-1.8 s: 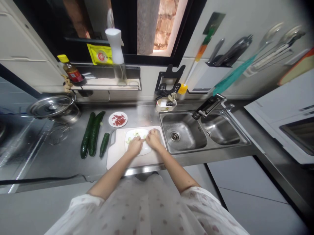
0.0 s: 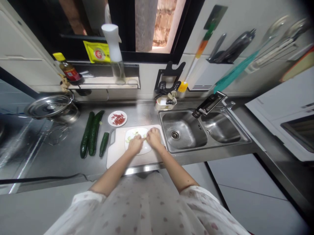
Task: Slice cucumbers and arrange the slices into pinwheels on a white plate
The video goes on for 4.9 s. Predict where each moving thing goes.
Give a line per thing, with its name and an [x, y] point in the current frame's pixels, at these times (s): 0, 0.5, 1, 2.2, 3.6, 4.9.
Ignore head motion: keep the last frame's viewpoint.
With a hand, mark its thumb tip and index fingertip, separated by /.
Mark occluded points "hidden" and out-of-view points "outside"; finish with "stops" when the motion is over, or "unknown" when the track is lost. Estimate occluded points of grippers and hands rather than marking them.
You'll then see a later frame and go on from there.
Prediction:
left hand: [142, 141]/[146, 139] [142, 141]/[146, 139] [142, 141]/[145, 139] [122, 122]/[122, 121] unknown
right hand: [147, 136]/[147, 134] [148, 137]/[147, 134] [147, 137]/[147, 135] [152, 143]/[150, 144] [149, 144]/[148, 145] [140, 143]/[139, 143]

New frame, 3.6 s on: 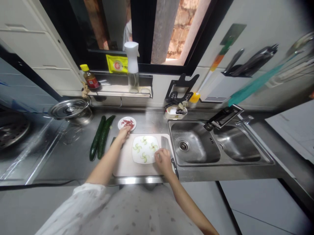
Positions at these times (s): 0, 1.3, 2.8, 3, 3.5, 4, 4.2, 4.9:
right hand: [157, 154]/[155, 156] [148, 153]/[147, 153] [145, 156]/[146, 157] stops

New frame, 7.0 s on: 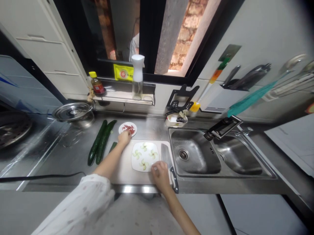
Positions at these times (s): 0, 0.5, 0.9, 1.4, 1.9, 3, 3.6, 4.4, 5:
small red chili piece: hidden hidden hidden hidden [128, 132] [141, 141] [141, 145] hidden hidden
left hand: [132, 134]/[131, 132] [132, 132]/[130, 132] [132, 132]/[130, 132] [131, 128]/[130, 129] [130, 127]/[131, 128] [142, 142]/[141, 142] [140, 144]/[139, 144] [131, 152]/[131, 151] [134, 152]/[134, 152]
right hand: [154, 167]/[152, 168] [154, 166]/[153, 168] [155, 167]/[152, 169] [153, 167]/[151, 169] [152, 166]/[150, 168] [144, 142]/[143, 143] [142, 145]/[142, 147] [138, 153]/[139, 155] [139, 153]/[138, 155]

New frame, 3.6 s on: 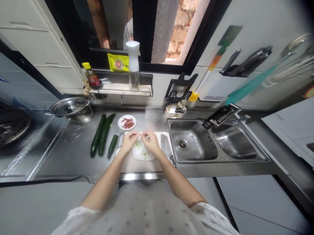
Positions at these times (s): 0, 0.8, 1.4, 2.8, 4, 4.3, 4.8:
left hand: [140, 134]/[139, 135] [132, 143]/[132, 142] [135, 143]/[135, 143] [136, 144]/[135, 142] [131, 152]/[130, 149] [133, 155]/[133, 151] [134, 155]/[133, 151]
right hand: [142, 135]/[142, 137] [139, 144]/[139, 146] [139, 144]/[139, 146] [140, 143]/[140, 144] [160, 157]/[161, 152] [158, 155]/[160, 151] [155, 156]/[157, 152]

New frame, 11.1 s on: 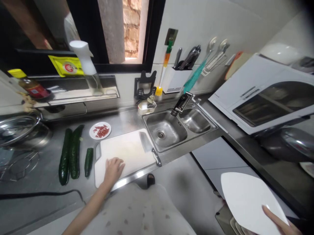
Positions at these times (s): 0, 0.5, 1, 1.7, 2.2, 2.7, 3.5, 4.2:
empty white square plate: hidden [223, 184] [195, 160] [150, 135] [131, 125] [125, 124] stops
left hand: [123, 164]/[123, 162] [123, 164]/[123, 162] [129, 160]/[129, 159] [139, 136]/[140, 140] [121, 130]/[122, 130] [117, 131]/[117, 129] [116, 132]/[117, 131] [116, 133]/[115, 131]

